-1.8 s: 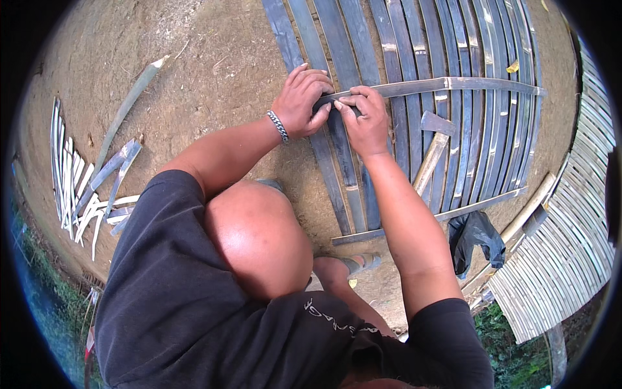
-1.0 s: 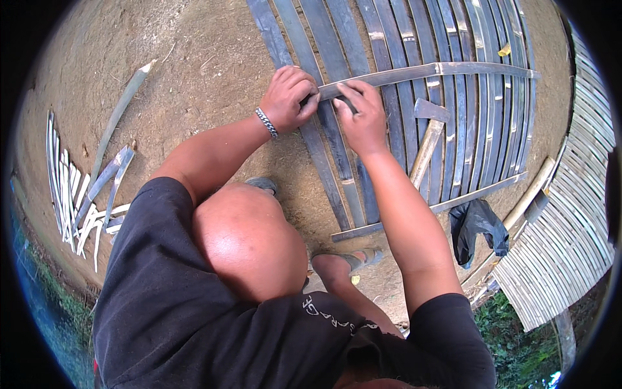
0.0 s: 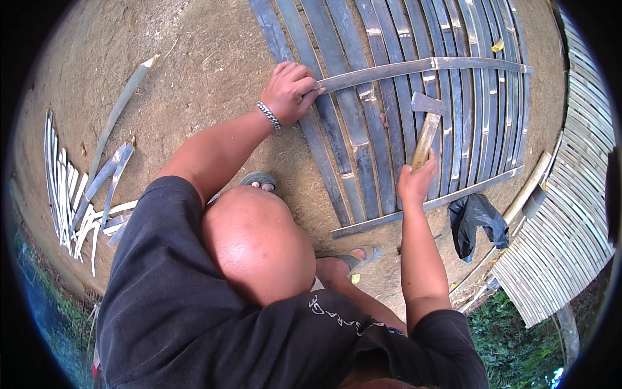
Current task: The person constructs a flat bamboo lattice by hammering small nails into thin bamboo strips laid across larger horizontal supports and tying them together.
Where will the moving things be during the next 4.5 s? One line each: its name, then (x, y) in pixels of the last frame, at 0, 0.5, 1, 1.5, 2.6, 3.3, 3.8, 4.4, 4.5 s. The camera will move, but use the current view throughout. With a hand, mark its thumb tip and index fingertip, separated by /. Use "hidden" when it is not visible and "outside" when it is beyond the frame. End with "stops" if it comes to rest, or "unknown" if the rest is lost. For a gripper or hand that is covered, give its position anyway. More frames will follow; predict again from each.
wooden-handled hatchet: (428, 132) (372, 123) (348, 116) (367, 104) (346, 118) (393, 111) (425, 136) (448, 153) (448, 153)
left hand: (319, 90)/(312, 89) (319, 91)/(314, 89) (315, 91)/(313, 89) (309, 88)/(314, 83) (285, 65)/(278, 44) (285, 64)/(279, 43) stops
right hand: (411, 165)/(433, 150) (362, 167)/(369, 149) (358, 155)/(363, 128) (359, 141)/(372, 117) (359, 155)/(363, 128) (384, 149)/(395, 128) (406, 160)/(429, 150) (413, 127)/(419, 111) (414, 122)/(417, 108)

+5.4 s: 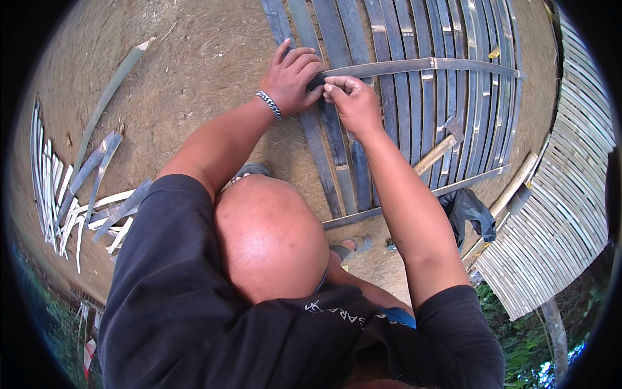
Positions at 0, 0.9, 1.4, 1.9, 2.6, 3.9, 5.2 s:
wooden-handled hatchet: (436, 153) (436, 153) (436, 153) (436, 153) (436, 153) (343, 113) (350, 109)
left hand: (320, 87)/(322, 66) (320, 84)/(319, 67) (321, 83)/(319, 69) (319, 80)/(318, 69) (318, 80)/(315, 80) (318, 80)/(315, 77) (292, 55)/(290, 32)
right hand: (326, 86)/(324, 82) (329, 79)/(329, 75) (331, 82)/(329, 75) (334, 89)/(325, 71) (401, 131)/(429, 123) (347, 148)/(356, 123) (358, 152)/(363, 124)

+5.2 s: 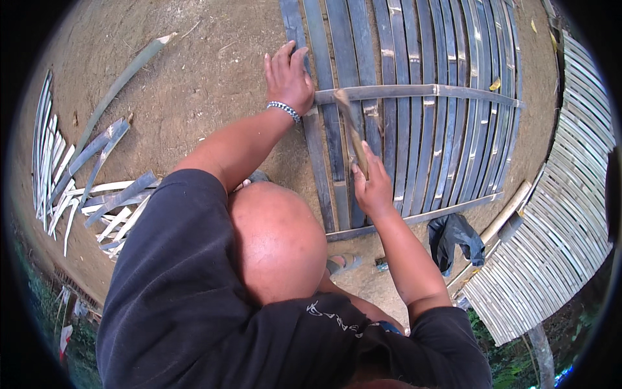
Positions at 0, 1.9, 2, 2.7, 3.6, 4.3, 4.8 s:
wooden-handled hatchet: (353, 128) (388, 158) (375, 145) (335, 127) (374, 145) (346, 128) (364, 138)
left hand: (303, 71)/(304, 48) (305, 73)/(322, 54) stops
right hand: (356, 170)/(364, 144) (346, 166)/(356, 150) (344, 164)/(353, 150) (338, 162)/(348, 149) (345, 158)/(353, 150) (347, 156)/(357, 150) (350, 169)/(356, 166)

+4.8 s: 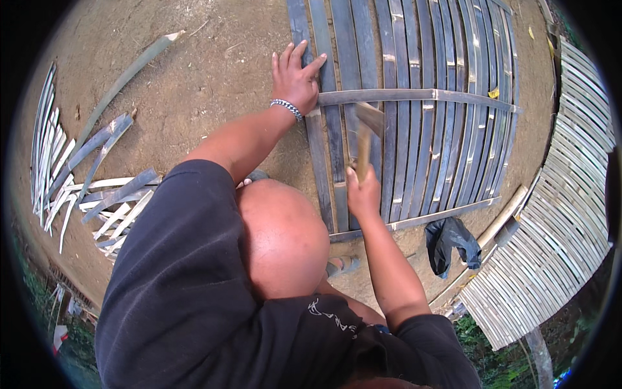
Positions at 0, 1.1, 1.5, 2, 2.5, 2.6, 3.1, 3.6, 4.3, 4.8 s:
wooden-handled hatchet: (365, 139) (399, 254) (357, 177) (361, 135) (296, 160) (279, 160) (273, 155) (309, 184) (347, 129) (363, 103)
left hand: (307, 77)/(325, 56) (300, 98)/(304, 74) (289, 96)/(284, 98) (291, 96)/(289, 106) (278, 83)/(283, 98) (261, 71)/(270, 85) (203, 60)/(217, 66) (257, 82)/(259, 83) (299, 94)/(297, 90) (298, 95)/(297, 91)
right hand: (350, 170)/(356, 168) (382, 250)/(382, 257) (354, 209)/(350, 201) (339, 161)/(333, 155) (317, 198)/(328, 174) (303, 200)/(312, 179) (313, 179)/(319, 164) (354, 189)/(345, 179) (398, 139)/(390, 133) (410, 123)/(400, 110)

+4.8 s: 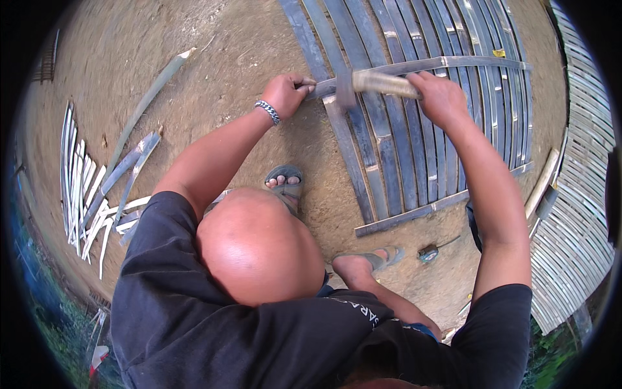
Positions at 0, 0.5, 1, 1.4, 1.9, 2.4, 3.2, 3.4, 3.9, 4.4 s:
wooden-handled hatchet: (374, 84) (400, 161) (389, 151) (405, 157) (400, 164) (399, 166) (366, 105) (394, 90) (301, 126) (275, 136)
left hand: (312, 89)/(310, 86) (334, 90)/(329, 82) (333, 83)/(327, 80) (327, 83)/(329, 77) (318, 90)/(321, 74) (315, 90)/(311, 74) (299, 92)/(301, 96) (299, 95)/(298, 97) (282, 127)/(281, 124) (284, 170)/(283, 169)
right hand: (423, 93)/(411, 83) (416, 199)/(419, 178) (391, 194)/(396, 174) (391, 198)/(399, 182) (384, 203)/(391, 188) (371, 196)/(381, 183) (364, 127)/(364, 129) (382, 123)/(380, 120) (293, 178)/(307, 160) (269, 182)/(277, 171)

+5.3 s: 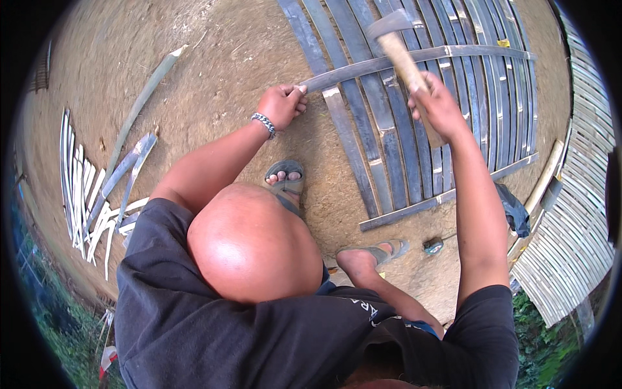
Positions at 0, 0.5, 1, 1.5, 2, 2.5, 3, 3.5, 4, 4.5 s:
wooden-handled hatchet: (404, 63) (418, 46) (414, 97) (403, 152) (383, 131) stops
left hand: (304, 87)/(304, 98) (303, 89)/(304, 99) (305, 93)/(299, 90) (322, 93)/(321, 72) (313, 86)/(316, 53) unknown
right hand: (410, 88)/(408, 81) (420, 68)/(415, 65) (413, 128)/(414, 119) (389, 172)/(396, 174) (333, 99)/(339, 85) (329, 90)/(335, 83) (323, 87)/(333, 88) (337, 85)/(342, 83) (333, 87)/(338, 92) (338, 85)/(343, 87)

